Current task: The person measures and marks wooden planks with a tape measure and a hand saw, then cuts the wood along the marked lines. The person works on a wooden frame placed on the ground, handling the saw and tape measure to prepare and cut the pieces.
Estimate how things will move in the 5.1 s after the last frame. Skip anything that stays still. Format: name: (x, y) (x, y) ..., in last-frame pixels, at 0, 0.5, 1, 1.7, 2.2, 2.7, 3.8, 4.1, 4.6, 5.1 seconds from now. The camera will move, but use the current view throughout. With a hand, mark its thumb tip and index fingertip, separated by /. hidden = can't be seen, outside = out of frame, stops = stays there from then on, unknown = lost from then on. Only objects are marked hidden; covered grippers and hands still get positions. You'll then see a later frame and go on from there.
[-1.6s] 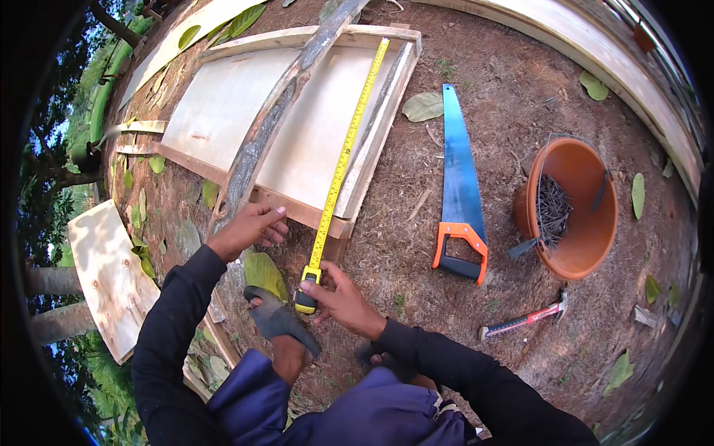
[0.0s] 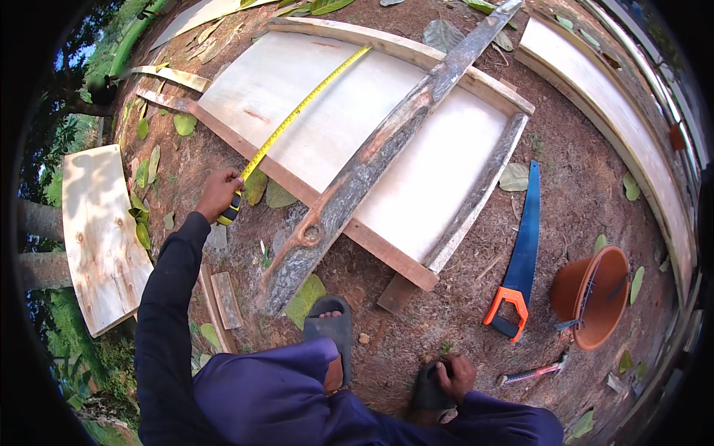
yellow and black tape measure: (230, 207) (233, 207) (236, 208) (230, 208) (223, 204) (395, 341) (368, 363) (396, 371) (391, 362) (372, 377)
long bark-covered plank: (385, 145) (385, 145) (385, 145) (385, 145) (385, 145) (385, 145) (386, 170) (349, 187) (371, 208) (362, 231)
left hand: (241, 181)/(242, 185) (241, 178)/(241, 182) (245, 179)/(246, 183) (245, 179)/(245, 182) (228, 151)/(220, 156) (434, 300)/(407, 255) (254, 327)/(267, 323) (200, 384)/(209, 378) (238, 400)/(244, 396) (233, 400)/(226, 399)
right hand: (438, 366)/(445, 362) (444, 363)/(448, 360) (447, 362)/(451, 360) (445, 362)/(449, 359) (443, 362)/(449, 358) (423, 365)/(434, 312) (370, 353)/(353, 355) (399, 357)/(385, 362) (390, 355)/(380, 350) (368, 378)/(367, 367)

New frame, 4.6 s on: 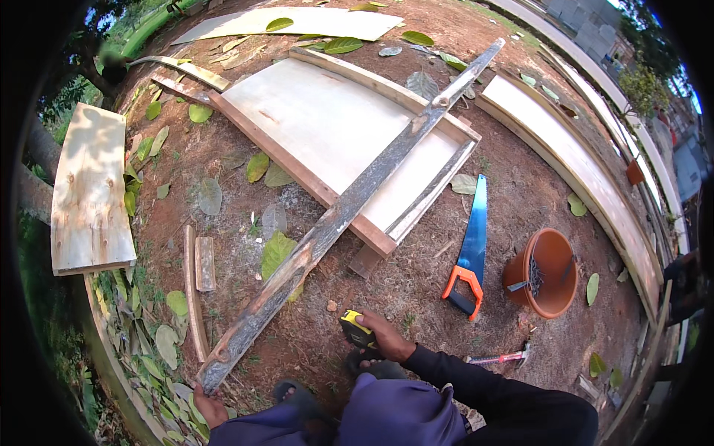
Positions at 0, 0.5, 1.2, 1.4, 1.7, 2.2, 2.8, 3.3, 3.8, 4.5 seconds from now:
yellow and black tape measure: (358, 330) (329, 353) (294, 373) (299, 377) (276, 365) (271, 279) (290, 232) (269, 243) (281, 236) (282, 234)
long bark-covered plank: (346, 210) (339, 219) (299, 264) stops
left hand: (190, 384)/(198, 383) (186, 379)/(178, 379) (302, 370)/(305, 371) (293, 375)/(294, 378) (195, 400)/(199, 401) (185, 388)/(189, 388) (185, 390)/(183, 388) (219, 338)/(212, 330) (256, 304)/(251, 299) (257, 304)/(250, 299)
right hand: (358, 318)/(348, 320) (335, 348)/(333, 343) (306, 381)/(294, 363) (325, 377)/(316, 361) (366, 322)/(357, 308) (334, 253)/(338, 234) (325, 220)/(335, 208) stops

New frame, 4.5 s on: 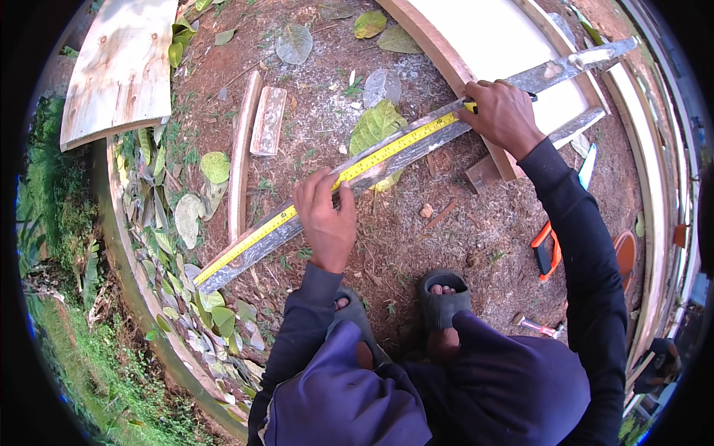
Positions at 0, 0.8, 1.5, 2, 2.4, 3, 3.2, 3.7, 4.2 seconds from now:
yellow and black tape measure: (471, 106) (471, 107) (465, 127) (477, 193) (515, 283) stops
long bark-covered plank: (406, 148) (406, 148) (406, 148) (432, 124) (427, 121) (414, 134) (415, 131) (458, 92) (451, 98)
hand saw with orange handle: (554, 227) (554, 227) (554, 227) (554, 227) (570, 209) (580, 222) (606, 224) (514, 163) (492, 181)
left hand: (343, 186)/(334, 176) (345, 185)/(335, 175) (345, 185)/(327, 167) (335, 181)/(295, 157) (334, 179)/(311, 170) (336, 178)/(324, 188) (334, 171)/(325, 185) (398, 109)/(387, 124) (394, 120)/(375, 131)
right hand: (463, 111)/(476, 98) (463, 114)/(473, 98) (449, 131)/(467, 117) (441, 198)/(496, 143) (528, 247)/(545, 232) (565, 258)/(577, 247) (568, 288)/(587, 270) (507, 256)/(523, 219) (480, 249)/(488, 217)

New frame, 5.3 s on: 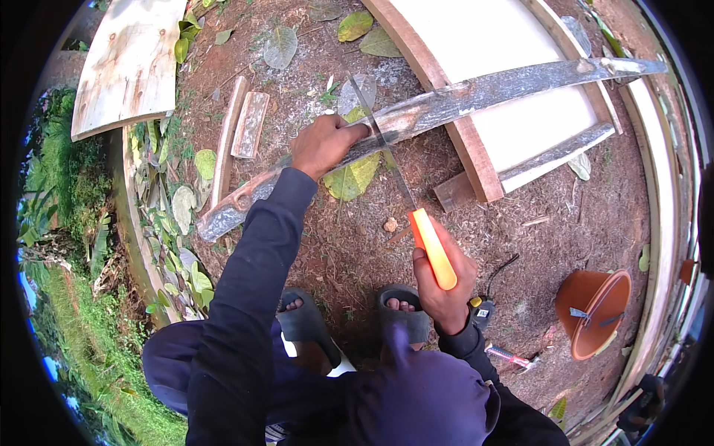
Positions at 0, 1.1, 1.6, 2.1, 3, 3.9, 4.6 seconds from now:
hand saw with orange handle: (402, 184) (400, 184) (404, 203) (401, 171) (395, 147) (383, 145) (380, 150)
left hand: (367, 131)/(347, 139) (369, 130)/(347, 138) (371, 132)/(347, 137) (345, 115)/(339, 128) (352, 133)/(349, 116) (345, 203)/(343, 199) (205, 327)/(199, 322)
right hand: (418, 252)/(428, 217) (425, 270)/(434, 229) (428, 272)/(438, 234) (416, 246)/(422, 206) (408, 209)/(414, 172) (414, 207)/(418, 171) (414, 207)/(419, 170)

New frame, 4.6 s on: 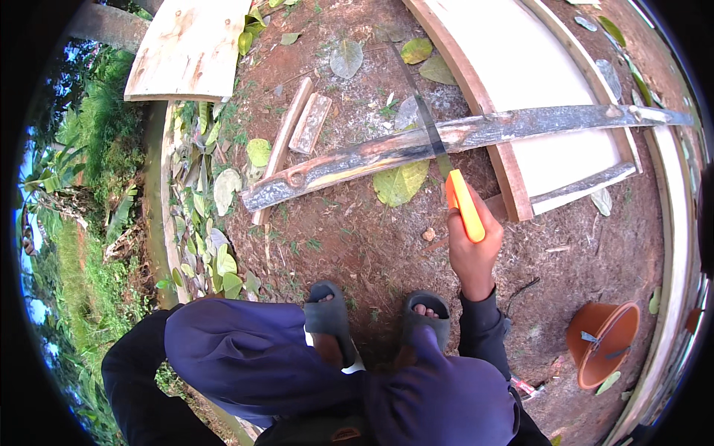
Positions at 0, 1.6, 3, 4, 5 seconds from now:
hand saw with orange handle: (441, 154) (455, 233) (444, 180) (426, 127) (433, 137)
left hand: (222, 306)/(218, 301) (400, 132)/(388, 150) (397, 130)/(386, 146) (397, 132)/(385, 145) (398, 123)/(385, 138)
right hand: (457, 213)/(465, 181) (468, 308)/(476, 273) (452, 242)/(463, 207) (428, 172)/(439, 140) (433, 184)/(446, 151)

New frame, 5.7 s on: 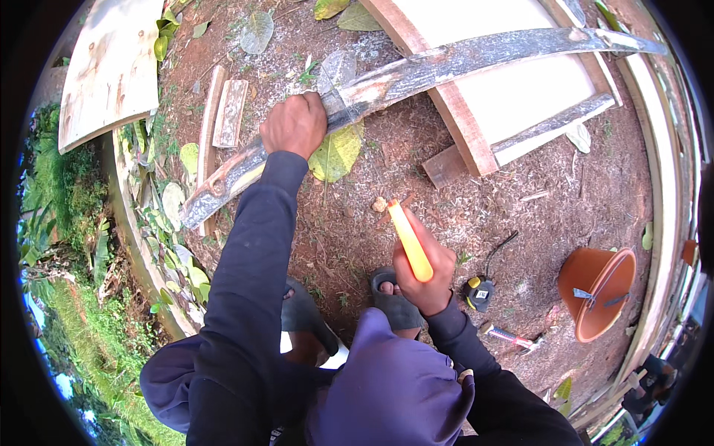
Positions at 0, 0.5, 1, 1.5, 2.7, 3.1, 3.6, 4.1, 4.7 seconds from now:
long bark-covered plank: (413, 76) (415, 75) (413, 73) (415, 72) (403, 77) (404, 73) (402, 70) stops
hand saw with orange handle: (377, 178) (372, 164) (363, 148) (356, 128) (396, 212) (375, 174) (372, 176) (372, 170) (391, 202)
left hand: (312, 90)/(305, 112) (310, 90)/(303, 108) (308, 93)/(301, 115) (307, 93)/(298, 111) (307, 99)/(302, 121) (300, 92)/(297, 112) (299, 95)/(295, 118) (299, 88)/(293, 109) (297, 94)/(292, 115)
right hand: (399, 248)/(408, 209) (392, 231)/(400, 190) (381, 211)/(389, 168) (368, 184)/(376, 142) (434, 307)/(440, 276) (403, 245)/(408, 205) (400, 247)/(405, 211) (398, 242)/(403, 203) (432, 301)/(435, 268)

